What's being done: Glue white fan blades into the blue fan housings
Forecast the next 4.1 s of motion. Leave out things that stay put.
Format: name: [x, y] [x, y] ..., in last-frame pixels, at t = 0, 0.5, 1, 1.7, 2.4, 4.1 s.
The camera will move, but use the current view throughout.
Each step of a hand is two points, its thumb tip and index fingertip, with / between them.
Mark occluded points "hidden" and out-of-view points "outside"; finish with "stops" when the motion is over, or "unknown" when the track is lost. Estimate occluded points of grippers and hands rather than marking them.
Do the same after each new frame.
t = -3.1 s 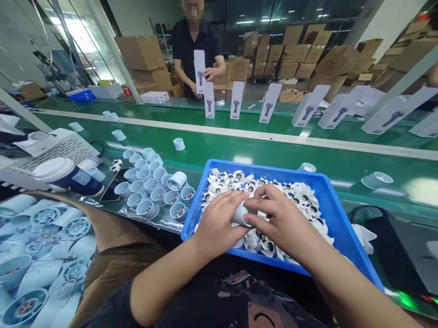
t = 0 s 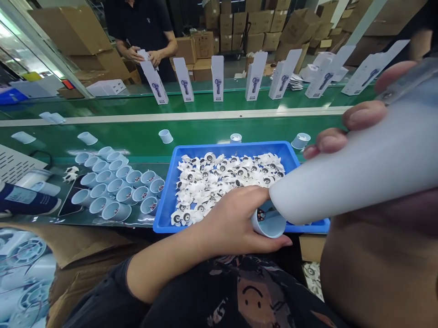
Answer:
blue fan housing: [268, 221] [207, 192] [193, 189] [203, 193] [210, 200] [193, 136]
white fan blade: hidden hidden hidden hidden [254, 197] [192, 133]
left hand: [291, 245]/[281, 210] [218, 199]/[212, 178] [198, 193]/[191, 178] [201, 199]/[197, 181] [211, 209]/[208, 185] [195, 136]/[191, 133]

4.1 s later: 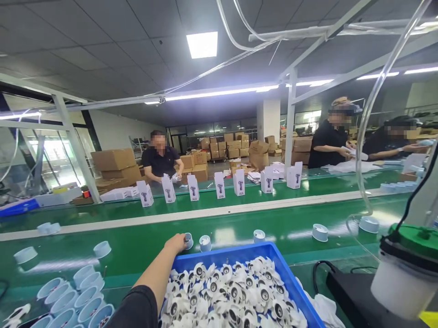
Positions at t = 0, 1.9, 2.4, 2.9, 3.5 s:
blue fan housing: [188, 241] [223, 246] stops
blue fan housing: hidden outside [155, 325] outside outside
white glue dispenser: [407, 278] hidden outside outside hidden
left hand: [189, 241]/[186, 237] outside [158, 320]/[162, 299] [150, 325]/[158, 302] outside/[164, 305]

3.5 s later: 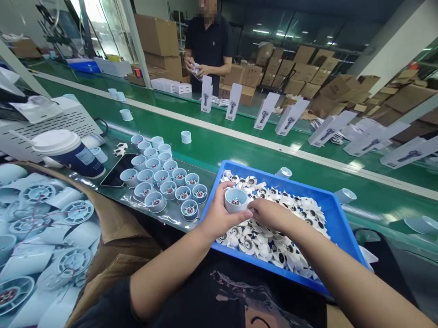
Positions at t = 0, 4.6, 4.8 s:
blue fan housing: [236, 200] [277, 169] [277, 169]
left hand: [253, 215]/[234, 187] [250, 204]/[238, 188] [249, 200]/[234, 182]

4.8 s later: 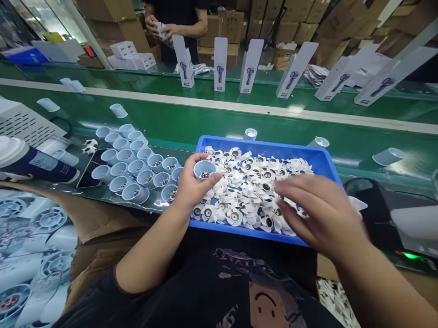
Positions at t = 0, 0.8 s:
blue fan housing: [205, 170] [223, 193]
left hand: [222, 175]/[207, 158] [233, 205]/[225, 173]
right hand: [271, 198]/[267, 186] [260, 188]/[252, 189]

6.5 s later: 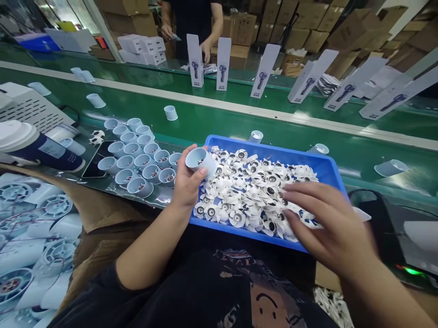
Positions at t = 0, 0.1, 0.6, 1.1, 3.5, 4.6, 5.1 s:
blue fan housing: [200, 162] [199, 164] [208, 167] [224, 191] [245, 132] stops
blue fan housing: hidden hidden hidden hidden [248, 178] [329, 252] [210, 171]
white glue dispenser: [423, 234] [423, 234] hidden hidden outside outside [432, 228]
left hand: [207, 167]/[194, 148] [205, 169]/[194, 149] [215, 175]/[205, 153] [234, 205]/[226, 177] [234, 164]/[245, 156] [370, 309]/[363, 249] [226, 177]/[215, 162]

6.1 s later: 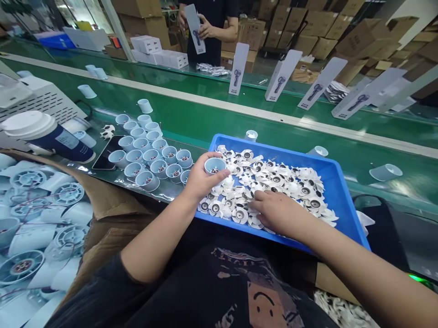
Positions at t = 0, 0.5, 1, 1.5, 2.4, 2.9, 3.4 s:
blue fan housing: [215, 167] [216, 167] [228, 181] [256, 212] [204, 121] [219, 131] [219, 131]
white fan blade: hidden hidden [276, 206] [242, 164] [205, 118] [220, 128] [220, 128]
left hand: [231, 172]/[221, 158] [232, 173]/[221, 158] [244, 195]/[231, 169] [262, 217]/[268, 201] [209, 125]/[204, 116] [198, 134]/[195, 133] [198, 122]/[187, 111]
right hand: [261, 213]/[251, 210] [265, 211]/[252, 209] [280, 210]/[266, 199] [258, 212]/[257, 215] unknown

